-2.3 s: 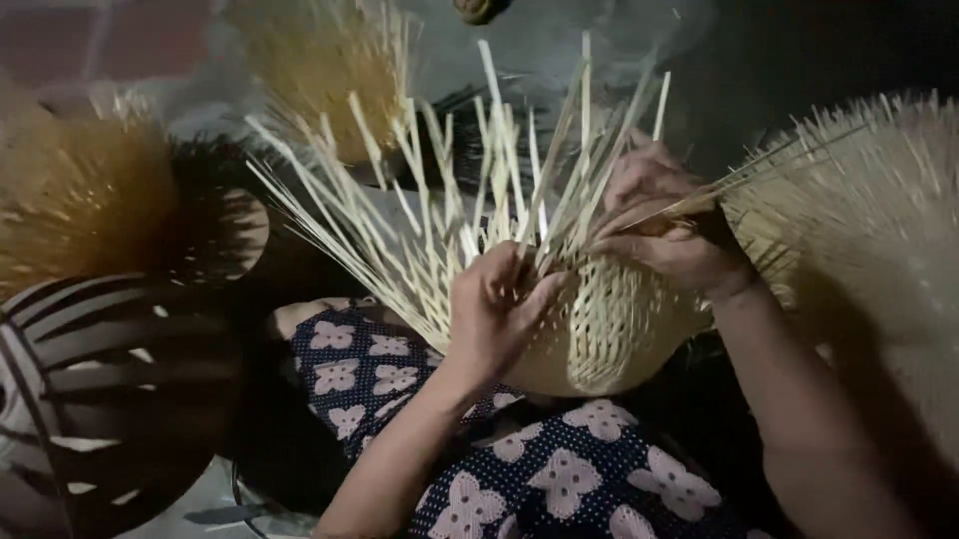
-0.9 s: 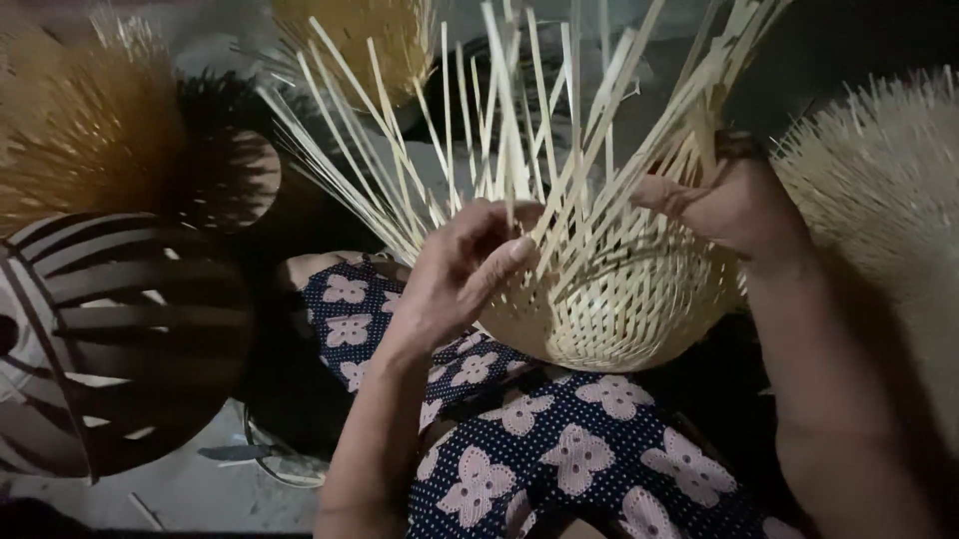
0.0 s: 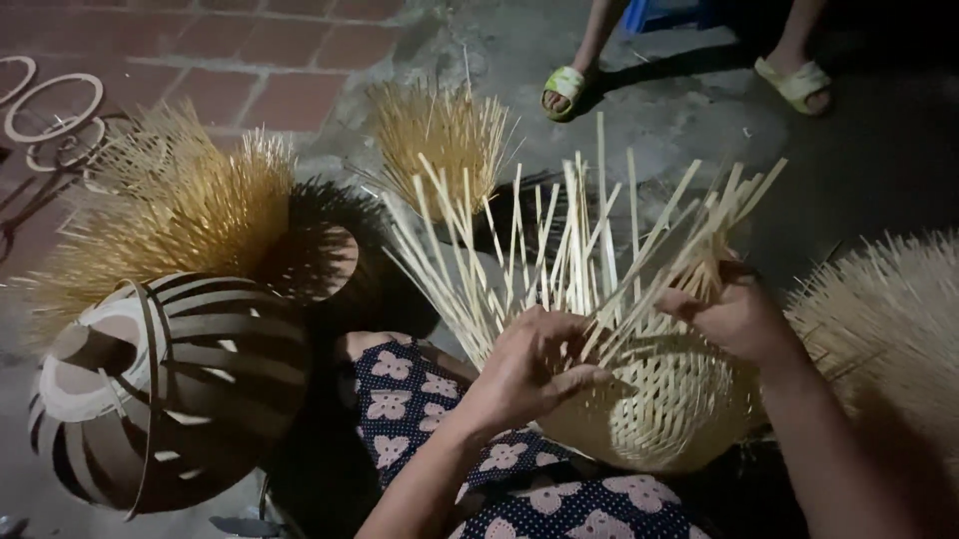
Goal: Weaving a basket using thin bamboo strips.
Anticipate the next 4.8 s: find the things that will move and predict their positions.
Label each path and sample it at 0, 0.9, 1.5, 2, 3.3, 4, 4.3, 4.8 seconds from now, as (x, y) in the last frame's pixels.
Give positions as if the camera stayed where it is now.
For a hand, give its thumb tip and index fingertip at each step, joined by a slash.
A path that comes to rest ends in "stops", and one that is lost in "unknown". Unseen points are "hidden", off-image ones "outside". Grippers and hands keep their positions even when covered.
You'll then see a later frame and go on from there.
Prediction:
partly woven pale bamboo basket: (622, 371) (612, 350) (616, 374) stops
left hand: (605, 374)/(591, 348) (600, 366)/(582, 368) (606, 381)/(608, 365) (613, 376)/(617, 361) (611, 365)/(601, 362) (607, 356)/(592, 354) stops
right hand: (666, 310)/(686, 287) (631, 303)/(639, 258) (643, 331)/(644, 323) (617, 358)/(633, 328) (638, 357)/(627, 278) (626, 359)/(628, 330) (629, 354)/(626, 340) (636, 348)/(678, 294)

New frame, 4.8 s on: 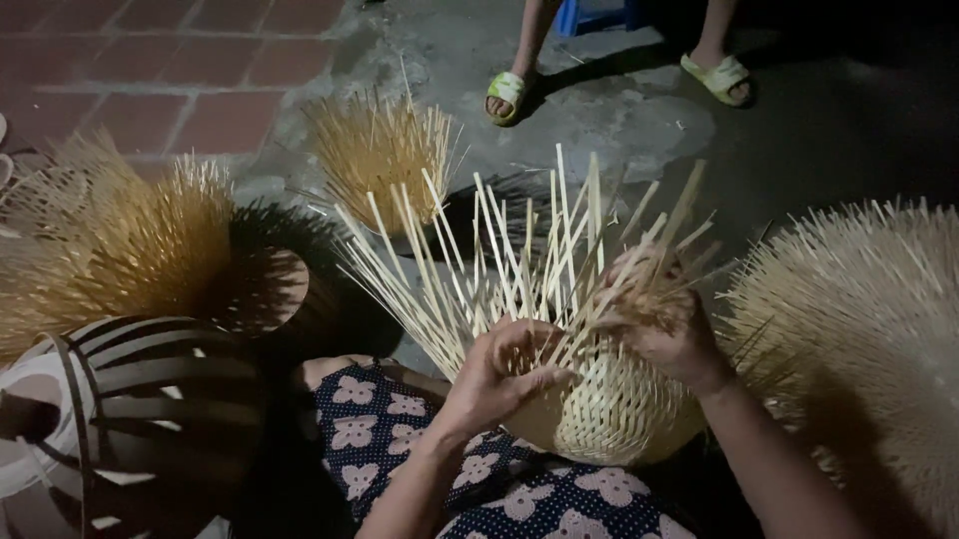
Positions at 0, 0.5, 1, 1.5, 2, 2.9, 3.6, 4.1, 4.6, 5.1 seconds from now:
partly woven pale bamboo basket: (584, 374) (587, 370) (585, 351) (587, 358) (591, 370) (588, 370) (591, 371) (591, 372) (580, 349) (577, 351)
left hand: (564, 374)/(563, 346) (563, 372)/(566, 341) (549, 335)/(553, 310) (565, 358)/(553, 335) (569, 371)/(549, 340) (575, 375)/(551, 353) (577, 375)/(552, 348) (574, 370)/(558, 345) (553, 353)/(542, 336) (568, 370)/(554, 338)
right hand: (599, 339)/(633, 283) (606, 324)/(613, 279) (604, 285)/(611, 279) (630, 280)/(625, 261) (611, 292)/(609, 283) (619, 308)/(630, 269) (617, 304)/(623, 273) (611, 305)/(612, 293) (622, 282)/(624, 262) (605, 284)/(609, 283)

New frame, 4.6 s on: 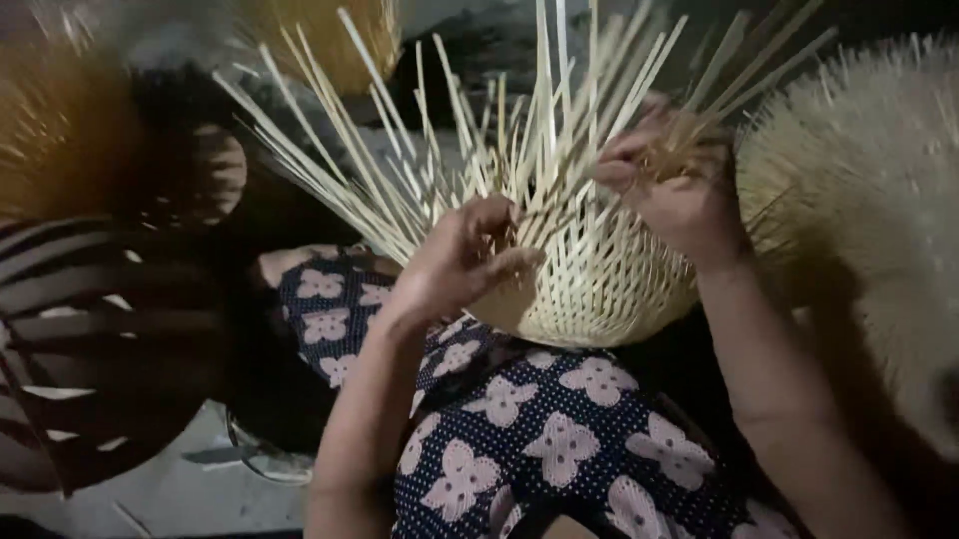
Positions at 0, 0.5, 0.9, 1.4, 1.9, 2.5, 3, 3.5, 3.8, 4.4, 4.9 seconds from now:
partly woven pale bamboo basket: (569, 252) (565, 254) (566, 252) (572, 253) (577, 274) (568, 280) (578, 283) (576, 291) (578, 291) (575, 289) (588, 265)
left hand: (538, 257)/(526, 238) (555, 276)/(539, 240) (545, 264)/(518, 260) (545, 263)/(530, 254) (553, 268)/(538, 239) (542, 273)/(534, 258) (561, 268)/(555, 241) (563, 279)/(537, 267) (555, 270)/(545, 261) (545, 276)/(530, 255) (558, 268)/(557, 240)
right hand: (622, 168)/(626, 142) (602, 171)/(607, 170) (605, 171)/(614, 180) (603, 177)/(610, 182) (589, 236)/(619, 152) (564, 263)/(568, 205) (610, 254)/(659, 164) (621, 225)/(612, 162) (628, 229)/(634, 170) (615, 231)/(619, 180) (620, 226)/(623, 165)

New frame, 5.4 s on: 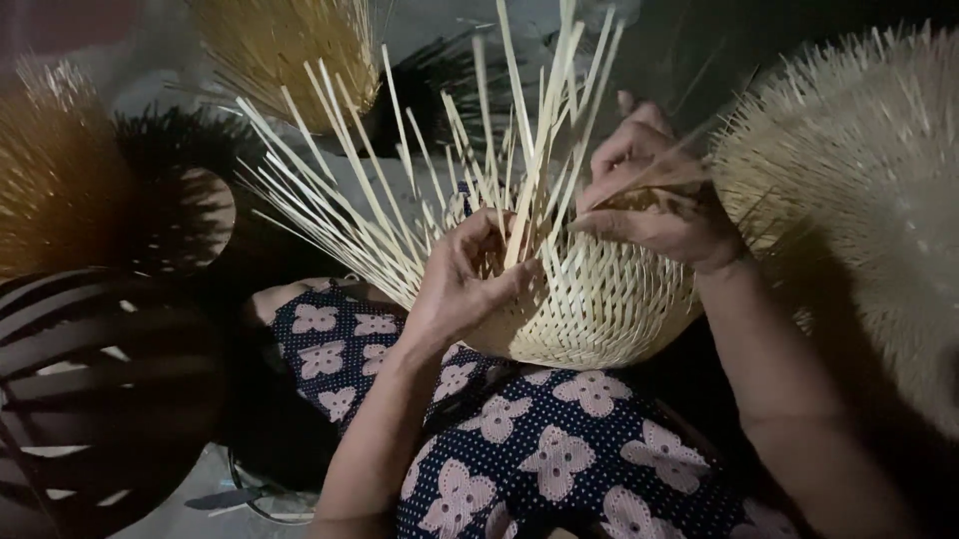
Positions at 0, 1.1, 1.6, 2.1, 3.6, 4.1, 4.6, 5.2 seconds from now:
partly woven pale bamboo basket: (566, 277) (544, 309) (530, 283) (779, 172) (757, 225) (718, 215) (532, 309) (562, 270)
left hand: (532, 272)/(525, 239) (503, 291)/(489, 276) (467, 316)/(462, 299) unknown
right hand: (575, 233)/(587, 215) (543, 235)/(552, 190) (558, 231)/(548, 204) outside (812, 192)/(835, 192) (771, 193)/(797, 186) (624, 235)/(655, 176) (600, 214)/(611, 194)

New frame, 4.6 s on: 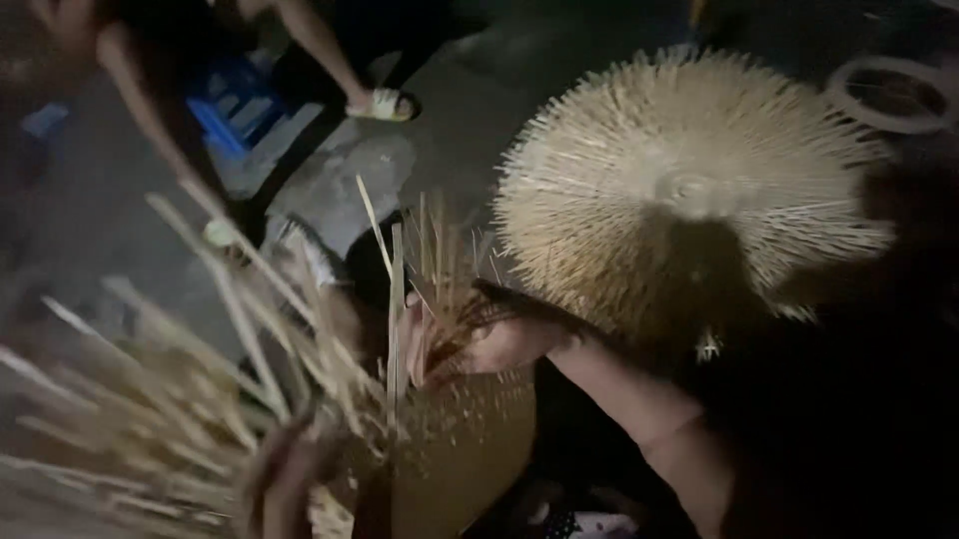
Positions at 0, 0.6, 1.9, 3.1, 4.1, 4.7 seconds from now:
partly woven pale bamboo basket: (420, 457) (422, 411) (427, 409) (427, 407) (433, 399) (440, 394)
left hand: (343, 513)/(300, 463) (405, 404)/(389, 402) (433, 401)/(419, 396) (437, 409)/(434, 392) (442, 395)/(440, 383) (446, 393)/(430, 383)
right hand: (461, 349)/(446, 303) (426, 351)/(423, 333) (431, 341)/(397, 259) (442, 334)/(410, 299) (472, 344)/(466, 344) (435, 300)/(451, 253)

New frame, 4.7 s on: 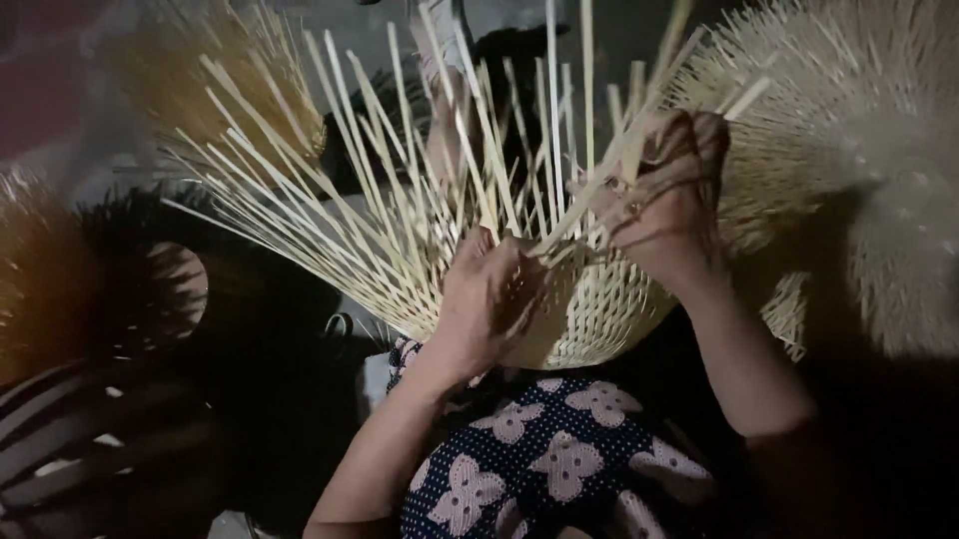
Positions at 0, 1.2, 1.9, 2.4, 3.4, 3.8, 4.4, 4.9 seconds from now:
partly woven pale bamboo basket: (542, 281) (537, 270) (524, 274) (529, 273) (532, 273) (531, 272) (542, 280) (536, 284)
left hand: (544, 282)/(535, 265) (539, 246)/(527, 253) (508, 242)/(505, 248) (526, 288)/(498, 247) (514, 335)/(499, 274) (518, 270)/(502, 241) (533, 283)/(525, 277) (542, 281)/(539, 277)
right hand: (584, 181)/(636, 134) (559, 225)/(572, 217) (550, 212)/(562, 196) (574, 207)/(595, 176) (580, 207)/(587, 183) (582, 211)/(592, 196) (581, 203)/(571, 158) (565, 222)/(570, 176)

